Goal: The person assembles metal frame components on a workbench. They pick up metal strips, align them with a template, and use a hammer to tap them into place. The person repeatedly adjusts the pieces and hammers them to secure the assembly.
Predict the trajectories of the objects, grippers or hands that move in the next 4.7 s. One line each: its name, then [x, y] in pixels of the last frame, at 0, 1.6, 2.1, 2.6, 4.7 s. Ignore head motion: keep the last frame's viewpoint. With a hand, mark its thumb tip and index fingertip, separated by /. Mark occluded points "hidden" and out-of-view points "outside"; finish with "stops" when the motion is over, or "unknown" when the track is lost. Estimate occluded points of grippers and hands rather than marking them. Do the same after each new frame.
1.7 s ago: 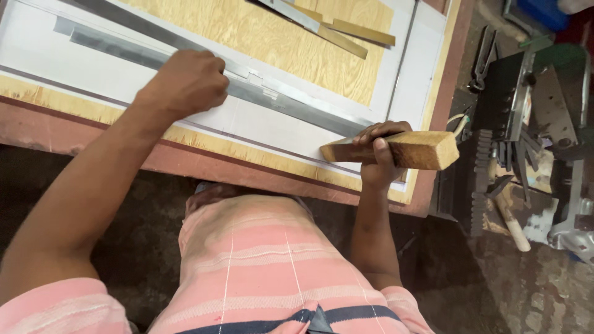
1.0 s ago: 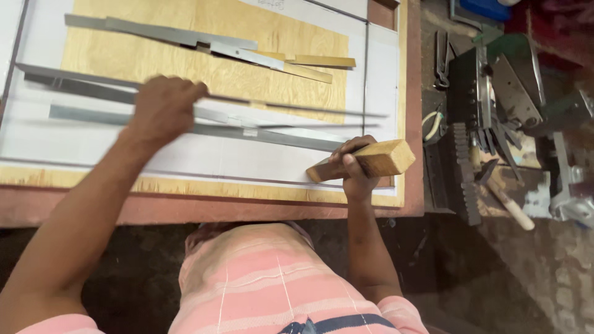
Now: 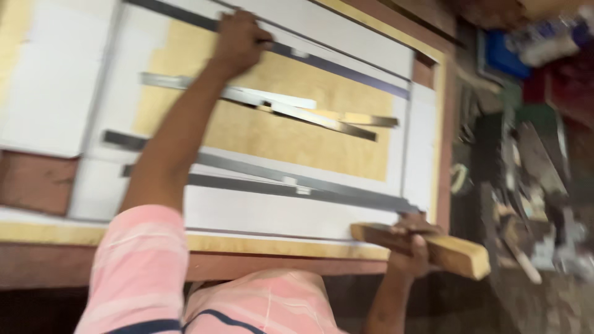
wooden block mallet: [420, 248] [426, 151] [417, 113] [391, 99] [315, 69]
long dark metal strip: [267, 44] [263, 40] [268, 31] [268, 31] hidden
left hand: [271, 47]/[271, 42] [221, 21]/[219, 26] [232, 20]/[238, 25] [237, 24]/[245, 28] unknown
right hand: [417, 237]/[420, 228] [409, 170]/[414, 162] [413, 133]/[429, 116] [387, 124]/[401, 106] [322, 95]/[335, 68]

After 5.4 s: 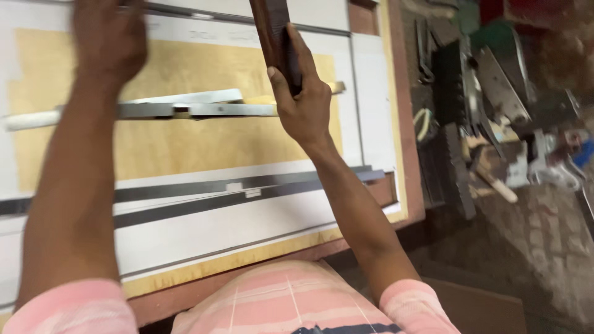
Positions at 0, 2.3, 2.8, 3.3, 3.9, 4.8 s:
wooden block mallet: [277, 37] [183, 37] [163, 37] [167, 22] [151, 43] [353, 201]
long dark metal strip: [176, 11] [205, 15] [205, 12] [204, 10] [200, 3] [306, 37]
left hand: [135, 21]/[148, 8] [125, 29]/[114, 14] [127, 26]/[112, 6] [133, 24]/outside [125, 25]/[119, 11] [221, 128]/[196, 96]
right hand: [276, 73]/[296, 34] [204, 53]/[206, 10] [208, 64]/[207, 22] [213, 72]/[228, 26] [205, 101]/[222, 57] [352, 225]/[369, 200]

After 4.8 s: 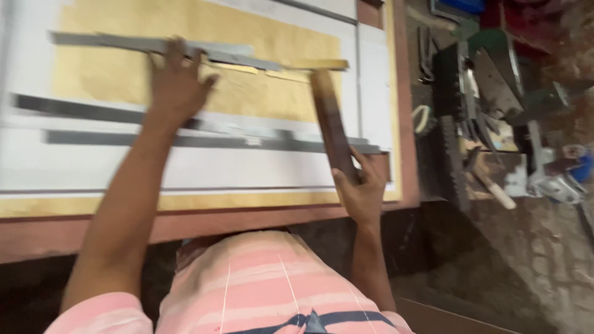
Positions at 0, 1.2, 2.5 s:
wooden block mallet: [334, 130] [411, 132] [401, 115]
left hand: [220, 78]/[200, 49] [262, 186]/[247, 174] [279, 186]/[270, 178]
right hand: [336, 174]/[353, 152] [397, 151]/[410, 136] [348, 182]/[349, 168]

